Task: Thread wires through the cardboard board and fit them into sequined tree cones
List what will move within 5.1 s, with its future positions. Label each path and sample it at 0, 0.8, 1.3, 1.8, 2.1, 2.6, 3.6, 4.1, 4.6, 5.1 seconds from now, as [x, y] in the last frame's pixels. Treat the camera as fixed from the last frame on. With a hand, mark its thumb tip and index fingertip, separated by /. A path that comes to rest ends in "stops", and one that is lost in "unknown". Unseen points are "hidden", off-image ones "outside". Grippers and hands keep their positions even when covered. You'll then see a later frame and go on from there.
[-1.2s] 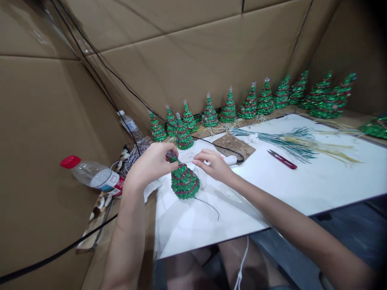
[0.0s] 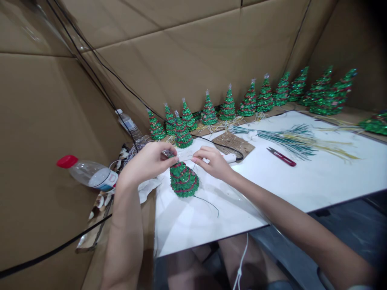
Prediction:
wooden-handled awl: [193, 166] [193, 166] [193, 165] [188, 166] [186, 167] [181, 170] stops

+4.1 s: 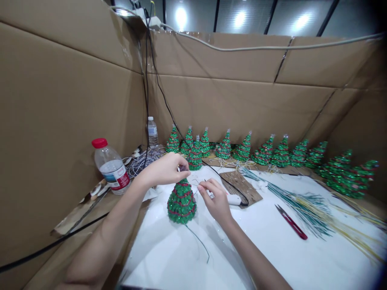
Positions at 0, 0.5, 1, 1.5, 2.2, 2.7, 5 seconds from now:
wooden-handled awl: [197, 191] [197, 191] [198, 190] [226, 205] [263, 224] [269, 228] [280, 241]
left hand: [191, 173]/[188, 178] [189, 174]/[188, 178] [190, 174]/[187, 178] [191, 173]/[187, 178] [189, 171]/[187, 171] [190, 169]/[184, 168] [192, 173]/[187, 172]
right hand: [199, 187]/[197, 189] [200, 186]/[198, 189] [200, 186]/[199, 188] [209, 185]/[207, 186] [262, 221]/[258, 225] [267, 223]/[266, 230] [258, 172]/[260, 169]

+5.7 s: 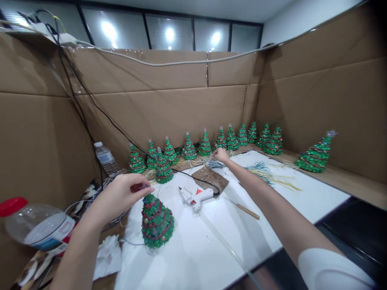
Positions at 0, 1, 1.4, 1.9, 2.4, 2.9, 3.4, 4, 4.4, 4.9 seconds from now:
green and white wire pair: [210, 160] [207, 139] [143, 190] [115, 231] [117, 233] [133, 203] [171, 149] [178, 142] [196, 171] [212, 182]
left hand: [154, 189]/[149, 193] [152, 186]/[151, 181] [145, 178]/[149, 155] [146, 186]/[156, 189] [148, 190]/[159, 196] [149, 191]/[152, 204] [153, 187]/[147, 207] [142, 173]/[149, 175] [162, 186]/[161, 192] [160, 183]/[159, 183]
right hand: [211, 154]/[213, 152] [208, 107]/[207, 108] [142, 144]/[142, 144] [156, 169]/[152, 165] [159, 183]/[162, 182] [182, 155]/[185, 159] [223, 109]/[212, 115] [202, 175]/[167, 153] [152, 180]/[169, 188] [157, 179]/[166, 183]

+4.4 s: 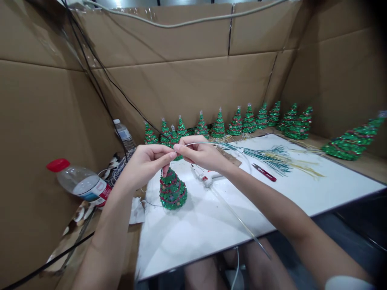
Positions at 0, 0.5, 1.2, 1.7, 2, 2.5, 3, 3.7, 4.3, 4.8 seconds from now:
green and white wire pair: [215, 144] [230, 156] [227, 157] [221, 157] [221, 158] [221, 159] [221, 158] [207, 180] [201, 185] [205, 182]
left hand: [181, 156]/[178, 162] [178, 154]/[176, 155] [179, 156]/[179, 162] [178, 154]/[178, 159] [177, 156]/[176, 160] [177, 159]/[177, 162] [177, 159]/[177, 163] [170, 148]/[164, 152] [169, 152]/[163, 159] [169, 153]/[164, 159]
right hand: [171, 149]/[186, 158] [175, 150]/[183, 155] [178, 153]/[183, 155] [179, 152]/[184, 153] [179, 153]/[184, 154] [178, 155]/[183, 156] [178, 156]/[183, 158] [177, 164]/[179, 168] [176, 168]/[179, 172] [177, 170]/[179, 173]

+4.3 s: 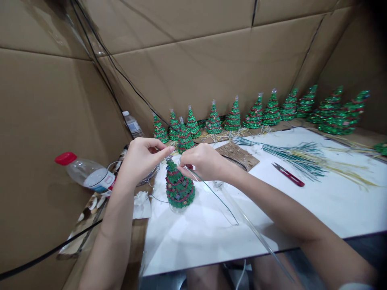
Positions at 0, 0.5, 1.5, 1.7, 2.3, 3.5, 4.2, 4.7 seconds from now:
green and white wire pair: [210, 188] [215, 186] [215, 190] [212, 193] [197, 206] [193, 208] [221, 202] [218, 202]

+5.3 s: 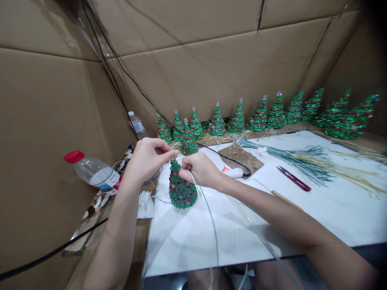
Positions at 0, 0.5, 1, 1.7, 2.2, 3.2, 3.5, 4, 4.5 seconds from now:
green and white wire pair: [209, 211] [221, 205] [229, 202] [198, 213] [227, 205] [214, 202] [214, 209] [214, 205] [216, 197]

